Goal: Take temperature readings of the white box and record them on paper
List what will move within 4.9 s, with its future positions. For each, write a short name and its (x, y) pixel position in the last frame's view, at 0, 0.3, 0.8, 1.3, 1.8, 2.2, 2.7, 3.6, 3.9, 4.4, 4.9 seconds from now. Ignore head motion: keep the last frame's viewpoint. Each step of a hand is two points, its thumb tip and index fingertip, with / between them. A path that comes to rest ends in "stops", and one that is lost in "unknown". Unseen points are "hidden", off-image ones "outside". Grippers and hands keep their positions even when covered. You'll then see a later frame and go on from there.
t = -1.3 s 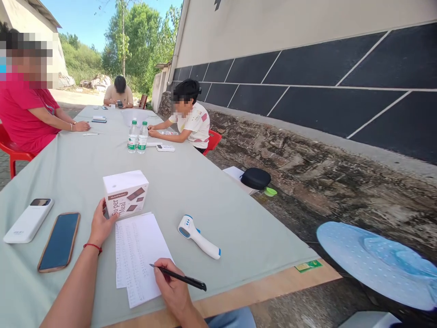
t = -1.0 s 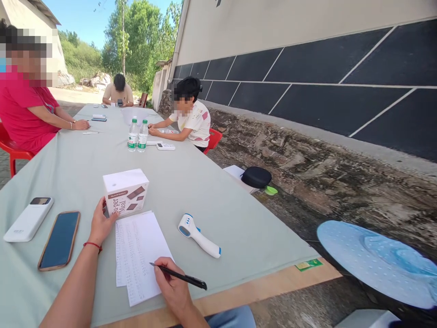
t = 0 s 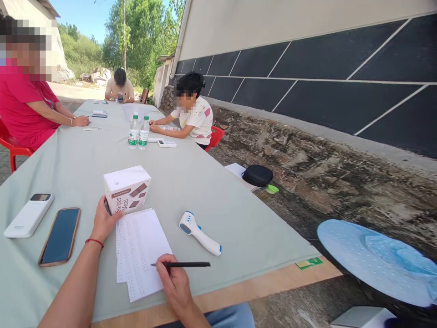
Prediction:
white Super Meal box: (128, 190) (127, 189) (123, 187) (127, 193) (127, 193) (127, 192) (127, 192) (130, 192) (131, 193) (142, 199) (141, 198)
black pen: (181, 264) (185, 272) (144, 252) (136, 249) (132, 251) stops
white and blue infrared thermometer: (198, 233) (198, 233) (198, 233) (198, 233) (196, 233) (200, 234) (175, 255) (159, 253) (151, 233) (151, 214) (150, 214)
left hand: (122, 211)/(109, 195) (122, 209)/(107, 196) (119, 204)/(106, 195) (118, 205)/(112, 200) (119, 205)/(115, 197) (119, 204)/(113, 196) (119, 204)/(113, 196) (121, 205)/(115, 197) (121, 206)/(117, 197) (129, 214)/(125, 199) (129, 214)/(125, 199)
right hand: (159, 262)/(156, 266) (174, 257)/(166, 256) (162, 251)/(157, 241) (165, 243)/(158, 236) (196, 241)/(199, 231) (191, 242)/(201, 228) (167, 259)/(164, 252) (153, 256)/(149, 245) (143, 234)/(144, 227) (143, 215)/(144, 214) (142, 213)/(143, 213)

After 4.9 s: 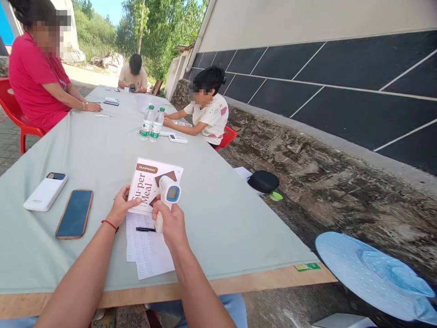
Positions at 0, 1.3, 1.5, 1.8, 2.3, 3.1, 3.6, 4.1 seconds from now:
white Super Meal box: (153, 186) (141, 180) (141, 179) (140, 179) (137, 178) stops
white and blue infrared thermometer: (165, 200) (174, 210) (173, 211) (175, 211) (175, 213) (171, 217) (165, 228) (164, 228)
left hand: (141, 199)/(137, 186) (133, 191)/(125, 181) (134, 191)/(125, 181) (133, 190)/(125, 181) (132, 190)/(121, 181) stops
right hand: (157, 199)/(156, 199) (160, 214)/(156, 222) (159, 216)/(155, 223) (158, 216)/(155, 223) (159, 219)/(155, 225) (157, 217)/(155, 229) (152, 234)/(146, 237) (150, 233)/(145, 239)

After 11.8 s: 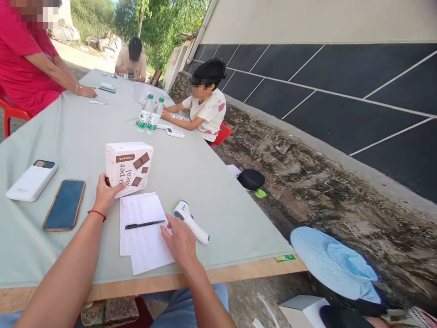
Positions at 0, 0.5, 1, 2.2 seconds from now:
white Super Meal box: (129, 168) (132, 171) (142, 177) (145, 178)
white and blue infrared thermometer: (191, 222) (185, 216) (164, 203) (164, 191)
left hand: (126, 183)/(113, 175) (125, 181)/(119, 176) (132, 186)/(126, 179) (135, 189)/(128, 181)
right hand: (166, 225)/(164, 215) (183, 221)/(185, 217) (156, 206)/(155, 216) (154, 190)/(154, 201)

